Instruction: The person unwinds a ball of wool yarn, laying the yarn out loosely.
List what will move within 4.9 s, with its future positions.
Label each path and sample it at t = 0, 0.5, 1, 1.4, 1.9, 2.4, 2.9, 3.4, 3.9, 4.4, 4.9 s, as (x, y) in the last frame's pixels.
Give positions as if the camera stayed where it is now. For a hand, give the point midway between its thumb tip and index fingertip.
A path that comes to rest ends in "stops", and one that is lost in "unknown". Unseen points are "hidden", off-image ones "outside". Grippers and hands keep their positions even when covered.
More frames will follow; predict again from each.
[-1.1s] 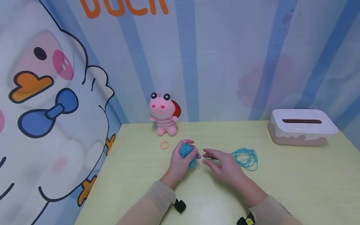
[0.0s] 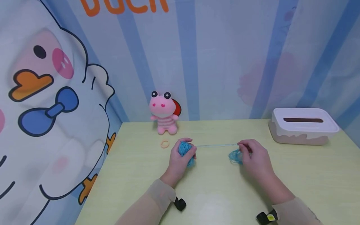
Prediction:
right hand: (235, 142) (252, 143) (251, 148) (229, 148) (197, 152) (210, 146) (232, 141) (248, 142) (257, 143) (249, 147) (207, 152)

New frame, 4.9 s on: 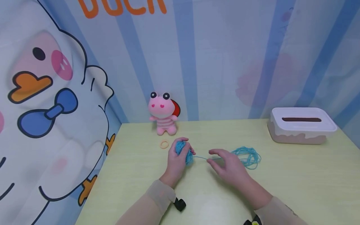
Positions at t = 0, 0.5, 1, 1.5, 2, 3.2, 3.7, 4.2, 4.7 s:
right hand: (206, 152) (199, 153) (216, 145) (233, 143) (244, 143) (242, 144) (198, 150) (207, 145) (229, 142)

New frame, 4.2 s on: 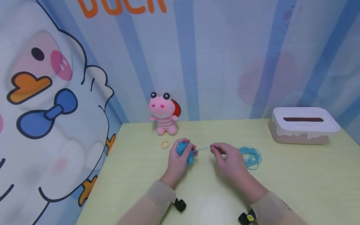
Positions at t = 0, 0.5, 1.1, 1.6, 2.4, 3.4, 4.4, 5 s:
right hand: (208, 145) (230, 142) (252, 141) (258, 145) (208, 148) (214, 145) (249, 142) (256, 144)

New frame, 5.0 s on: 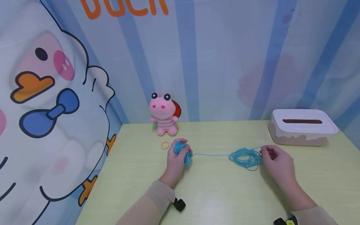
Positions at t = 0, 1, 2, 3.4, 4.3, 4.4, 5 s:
right hand: (256, 145) (200, 150) (230, 143) (254, 148) (194, 152) (193, 153) (217, 146)

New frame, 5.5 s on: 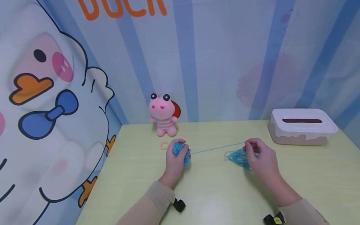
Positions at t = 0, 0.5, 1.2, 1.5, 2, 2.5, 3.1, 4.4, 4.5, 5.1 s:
right hand: (239, 141) (247, 142) (253, 142) (256, 142) (259, 145) (249, 148) (201, 150) (225, 145) (227, 144) (250, 142)

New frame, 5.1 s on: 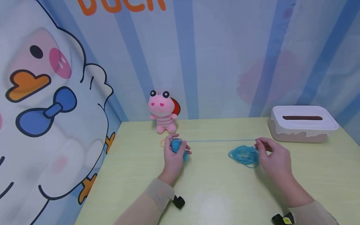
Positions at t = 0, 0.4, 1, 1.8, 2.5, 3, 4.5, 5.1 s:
right hand: (250, 139) (258, 142) (233, 144) (197, 146) (218, 143) (221, 144) (233, 141) (249, 140)

